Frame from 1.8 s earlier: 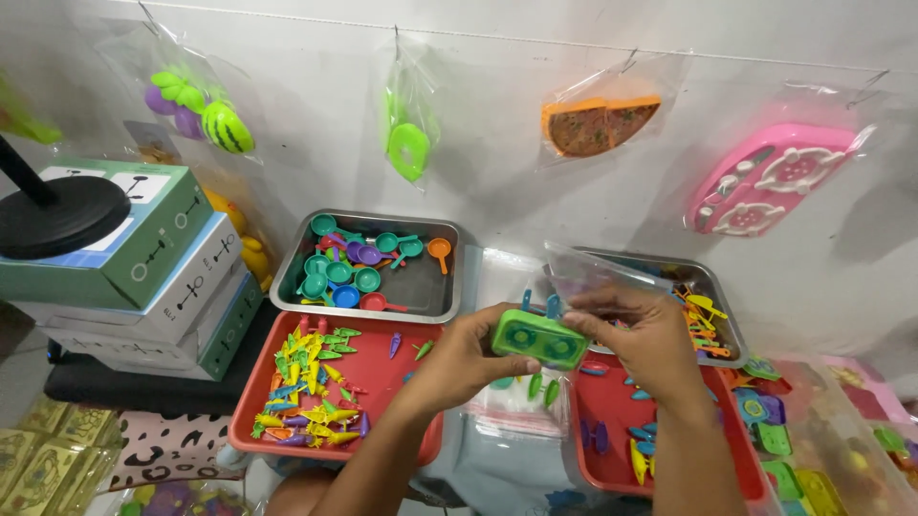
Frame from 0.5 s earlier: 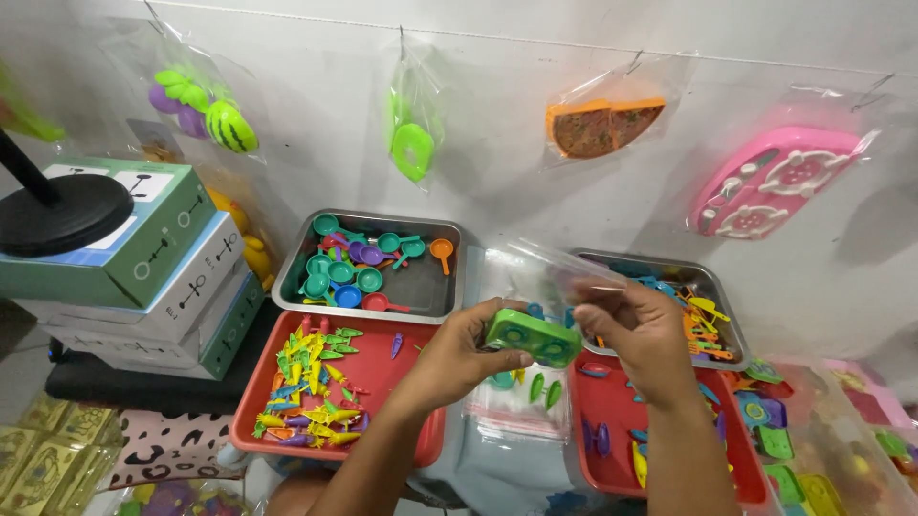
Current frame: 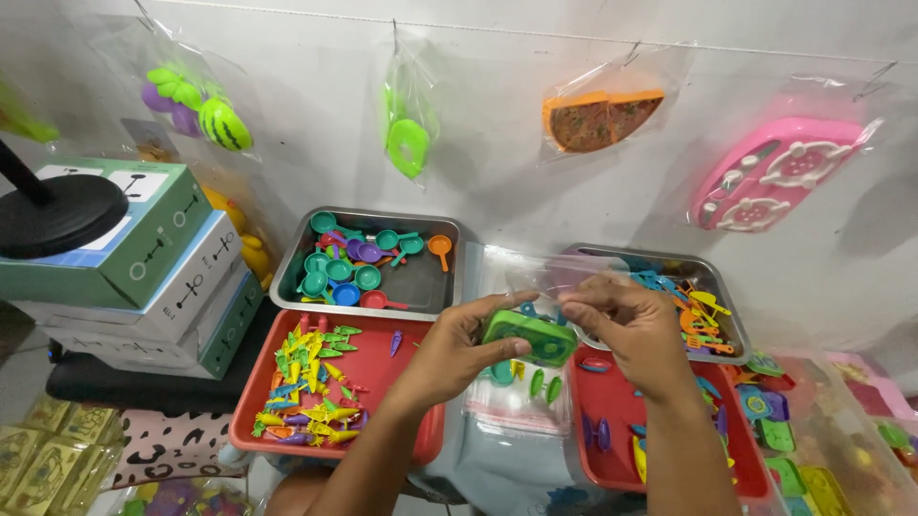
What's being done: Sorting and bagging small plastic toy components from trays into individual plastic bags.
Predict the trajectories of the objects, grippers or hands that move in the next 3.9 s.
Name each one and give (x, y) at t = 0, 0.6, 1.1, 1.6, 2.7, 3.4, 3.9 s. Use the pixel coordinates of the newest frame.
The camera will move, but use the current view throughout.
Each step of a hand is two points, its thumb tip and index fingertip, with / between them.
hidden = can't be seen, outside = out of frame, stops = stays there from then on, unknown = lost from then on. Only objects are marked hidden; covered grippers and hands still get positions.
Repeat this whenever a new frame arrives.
clear plastic bag: (542, 298) (493, 306) (480, 300) (484, 292) (500, 278) (524, 307) (515, 317)
green toy stove: (531, 337) (497, 346) (479, 322) (482, 335) (484, 337) (489, 367) (486, 373)
green toy pot: hidden hidden (534, 338) hidden (580, 310) (597, 279) (536, 284)
blue toy utensils: (542, 312) (500, 334) (493, 328) (486, 322) hidden hidden hidden
left hand: (529, 351)/(531, 300) (497, 290)/(508, 271) (485, 281)/(498, 267) (489, 264)/(507, 268) (497, 261)/(516, 245) (535, 306)/(541, 292) (532, 319)/(538, 306)
right hand: (563, 312)/(564, 305) (524, 342)/(518, 325) (496, 385)/(483, 360) (489, 376)/(489, 368) (572, 327)/(578, 291) (611, 312)/(625, 243) (580, 310)/(548, 250)

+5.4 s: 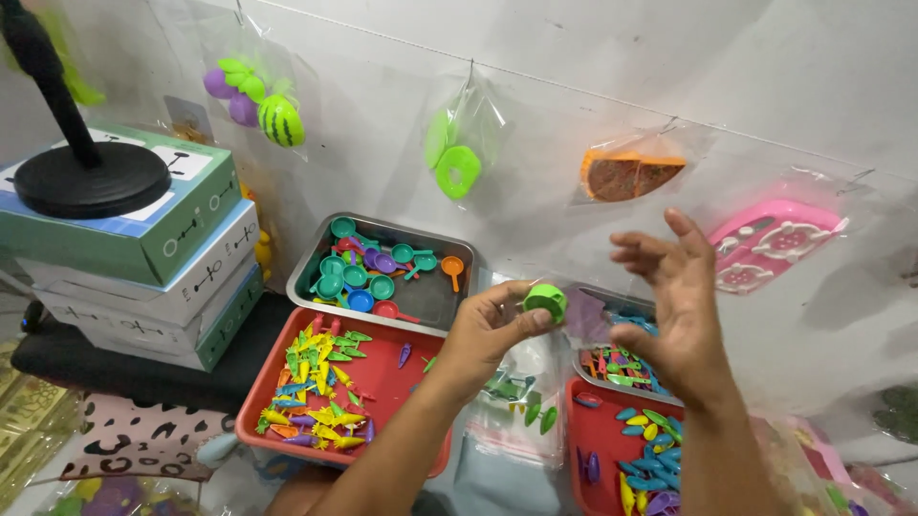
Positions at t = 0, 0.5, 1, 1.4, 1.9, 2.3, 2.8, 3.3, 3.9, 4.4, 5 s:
clear plastic bag: (531, 333) (552, 343) (588, 332) (589, 325) (588, 321) (585, 325) (581, 321) (590, 311) (540, 270) (531, 271) (547, 332)
green toy stove: (508, 390) (543, 388) (566, 388) (562, 399) (558, 395) (556, 384) (547, 372) (547, 366) (510, 339) (506, 342) (526, 366)
green toy pot: (544, 301) (571, 301) (597, 309) (605, 299) (600, 332) (599, 338) (580, 348) (581, 361) (528, 311) (531, 317) (552, 361)
teal toy frying pan: (507, 378) (507, 378) (507, 378) (507, 378) (507, 378) (507, 378) (507, 378) (507, 378) (507, 378) (559, 331) (589, 289)
blue toy utensils: hidden (546, 375) (563, 380) (577, 385) (571, 380) (565, 371) hidden hidden hidden hidden hidden
left hand: (545, 319)/(550, 293) (563, 327)/(558, 276) (581, 379)/(577, 298) (578, 373)/(582, 354) (571, 365)/(574, 346) (571, 359)/(575, 347) (566, 347)/(573, 339) (569, 373)/(572, 346) (517, 322)/(516, 300) (519, 328)/(518, 303) (544, 366)/(551, 341)
right hand: (610, 334)/(668, 212) (561, 346)/(562, 333) (586, 341)/(587, 332) (599, 334)/(598, 319) (614, 327)/(610, 303) (616, 333)/(615, 312) (590, 339)/(586, 326) (591, 336)/(595, 328) (533, 363)/(526, 355) (576, 345)/(579, 334) (606, 301)/(610, 293)

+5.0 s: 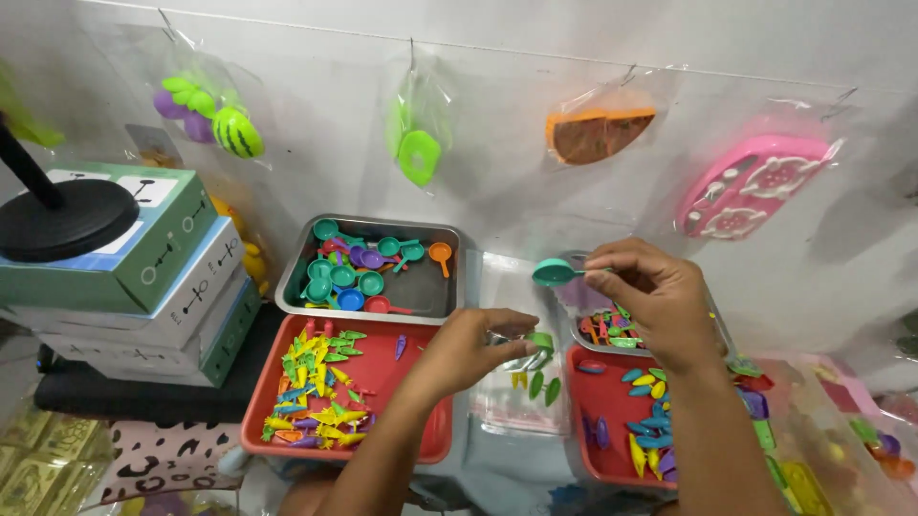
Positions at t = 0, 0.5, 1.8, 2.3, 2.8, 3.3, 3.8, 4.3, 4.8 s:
clear plastic bag: (531, 315) (536, 308) (517, 306) (530, 319) (533, 314) (550, 299) (572, 297) (568, 289) (575, 288)
green toy stove: (514, 353) (518, 350) (507, 355) (517, 386) (518, 364) (531, 350) (529, 357) (533, 373) (538, 371)
green toy pot: (539, 344) (534, 346) (527, 344) (542, 366) (544, 356) (551, 346) (553, 355) (561, 356) (570, 351)
teal toy frying pan: (554, 271) (577, 267) (511, 287) (525, 293) (533, 293) (551, 282) (534, 306) (533, 321) (546, 327)
left hand: (531, 350)/(537, 325) (528, 301)/(537, 293) (524, 301)/(523, 288) (530, 310)/(530, 305) (542, 315)/(539, 303) (544, 334)/(543, 313) (545, 335)/(546, 323) (544, 348)/(544, 337) (542, 354)/(543, 331)
right hand: (586, 278)/(589, 268) (612, 269)/(612, 258) (540, 311)/(556, 242) (539, 316)/(539, 302) (554, 306)/(551, 297) (569, 294)/(566, 287) (577, 291)/(573, 279) (576, 294)/(570, 279) (566, 302)/(563, 287)

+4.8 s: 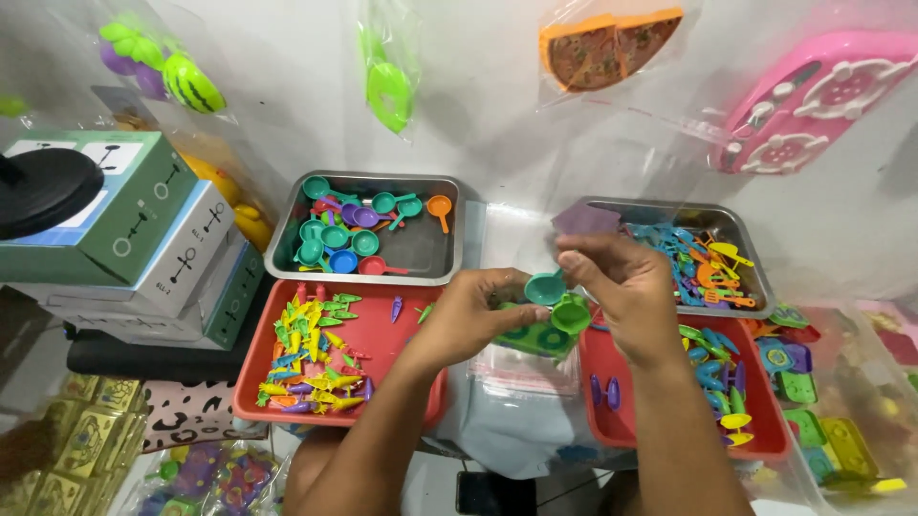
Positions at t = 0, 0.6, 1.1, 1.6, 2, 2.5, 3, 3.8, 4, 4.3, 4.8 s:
clear plastic bag: (577, 244) (575, 218) (585, 227) (578, 211) (563, 207) (526, 220) (467, 192) (464, 199) (497, 233) (539, 258) (522, 269)
green toy stove: (535, 337) (528, 334) (537, 330) (522, 327) (525, 319) (516, 320) (476, 291) (476, 298) (497, 302) (524, 318) (511, 315)
green toy pot: (571, 314) (565, 310) (568, 307) (554, 306) (561, 292) (544, 286) (496, 257) (496, 266) (514, 284) (539, 304) (529, 305)
teal toy frying pan: (544, 288) (524, 293) (528, 291) (512, 290) (522, 277) (504, 283) (458, 261) (458, 267) (476, 284) (504, 298) (497, 308)
pair of green toy vegetables: (545, 351) (545, 351) (545, 351) (545, 351) (545, 351) (545, 351) (545, 351) (570, 296) (578, 280) (619, 275) (561, 256)
left hand: (540, 319)/(542, 293) (537, 318)/(540, 284) (546, 313)/(546, 281) (520, 311)/(523, 290) (525, 303)/(523, 295) (529, 315)/(523, 273) (484, 274)/(477, 245) (483, 282)/(479, 255) (500, 302)/(502, 270) (526, 314)/(533, 287) (514, 264)/(527, 254)
right hand: (565, 260)/(563, 242) (578, 251)/(576, 237) (558, 280)/(556, 261) (555, 288)/(546, 287) (572, 262)/(570, 262) (556, 282)/(559, 266) (550, 342)/(545, 322) (552, 337)/(547, 325) (596, 299)/(588, 280) (648, 286)/(655, 275) (575, 271)/(584, 263)

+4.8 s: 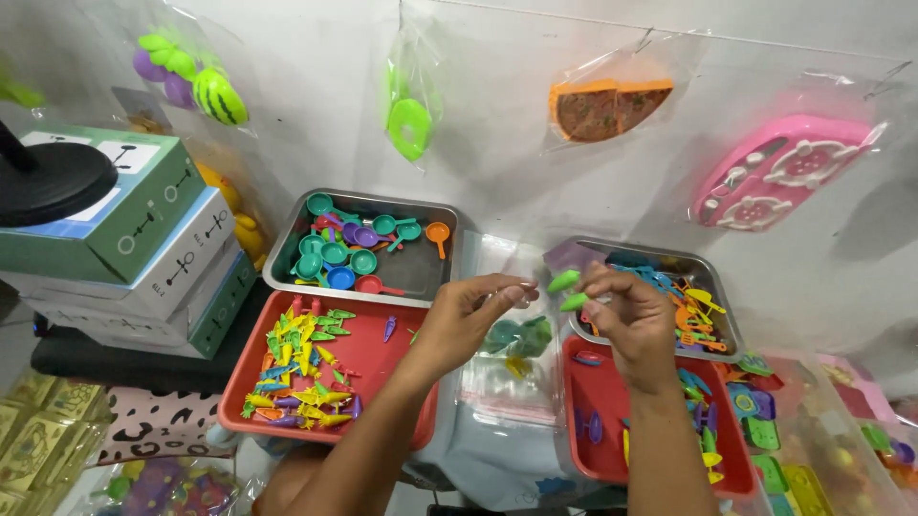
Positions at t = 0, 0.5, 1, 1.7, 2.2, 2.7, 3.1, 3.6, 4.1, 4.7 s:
clear plastic bag: (531, 298) (536, 292) (524, 294) (524, 293) (558, 283) (564, 273) (558, 278) (558, 278) (555, 272) (571, 286)
green toy stove: (516, 343) (507, 349) (505, 342) (500, 365) (535, 352) (529, 378) (524, 369) stops
green toy pot: (535, 334) (525, 340) (523, 333) (528, 350) (556, 346) (560, 352) (557, 350) (557, 342) (551, 345) (551, 351)
pair of green toy vegetables: (569, 290) (596, 244) (567, 253) (547, 292) (583, 280) (555, 301) (547, 313) (540, 299) (536, 303) (531, 321)
left hand: (524, 293)/(536, 284) (526, 304)/(538, 300) (516, 299)/(530, 285) (515, 290)/(527, 279) (534, 356)/(541, 313) (538, 358)/(542, 330) (534, 355)/(534, 331) (532, 348)/(533, 322) (532, 349)/(528, 326) (530, 356)/(528, 335)
right hand: (580, 305)/(588, 298) (622, 279)/(631, 257) (595, 276)/(588, 257) (559, 313)/(597, 213) (566, 305)/(576, 288) (584, 287)/(573, 276) (560, 312)/(558, 299) (564, 296)/(564, 287) (572, 301)/(565, 290) (540, 317)/(539, 310)

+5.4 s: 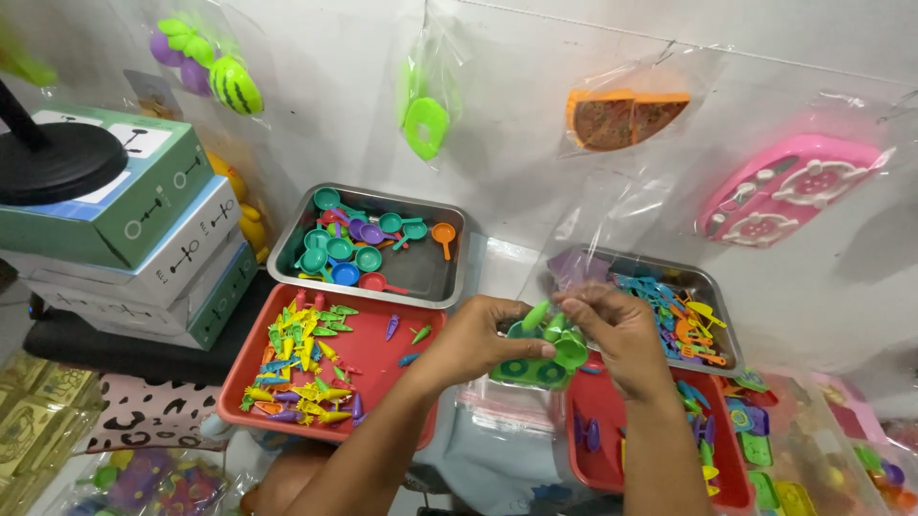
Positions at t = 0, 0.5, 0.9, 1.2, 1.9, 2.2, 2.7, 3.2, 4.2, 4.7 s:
clear plastic bag: (581, 272) (589, 269) (556, 257) (508, 211) (508, 222) (520, 237) (545, 261) (537, 257) (550, 266) (550, 279)
green toy stove: (531, 371) (537, 363) (530, 345) (499, 311) (495, 314) (508, 329) (525, 345) (510, 356) (510, 355) (520, 365)
green toy pot: (569, 350) (571, 341) (558, 321) (520, 282) (517, 285) (532, 304) (547, 327) (537, 329) (534, 329) (545, 339)
teal toy frying pan: (522, 333) (527, 319) (531, 308) (484, 274) (482, 277) (496, 294) (513, 309) hidden hidden hidden
pair of green toy vegetables: (544, 320) (532, 320) (514, 309) (472, 278) (473, 279) (490, 293) (507, 310) (499, 308) (501, 314) (506, 321)
pair of yellow toy vegetables: (519, 370) (519, 370) (519, 370) (515, 370) (539, 330) (567, 308) (559, 308) (552, 307) (564, 311) (555, 319)
left hand: (546, 357)/(544, 325) (543, 362)/(547, 313) (542, 330)/(541, 301) (509, 290)/(503, 264) (503, 290)/(500, 270) (523, 307)/(519, 284) (543, 323)/(540, 299) (529, 314)/(529, 303) (524, 317)/(528, 310) (539, 327)/(548, 296)
right hand: (564, 305)/(560, 296) (562, 311)/(559, 293) (584, 284)/(569, 259) (529, 369)/(528, 354) (544, 342)/(535, 331) (568, 318)/(565, 302) (559, 322)/(561, 305) (541, 324)/(554, 283) (578, 319)/(567, 299) (561, 333)/(563, 311)

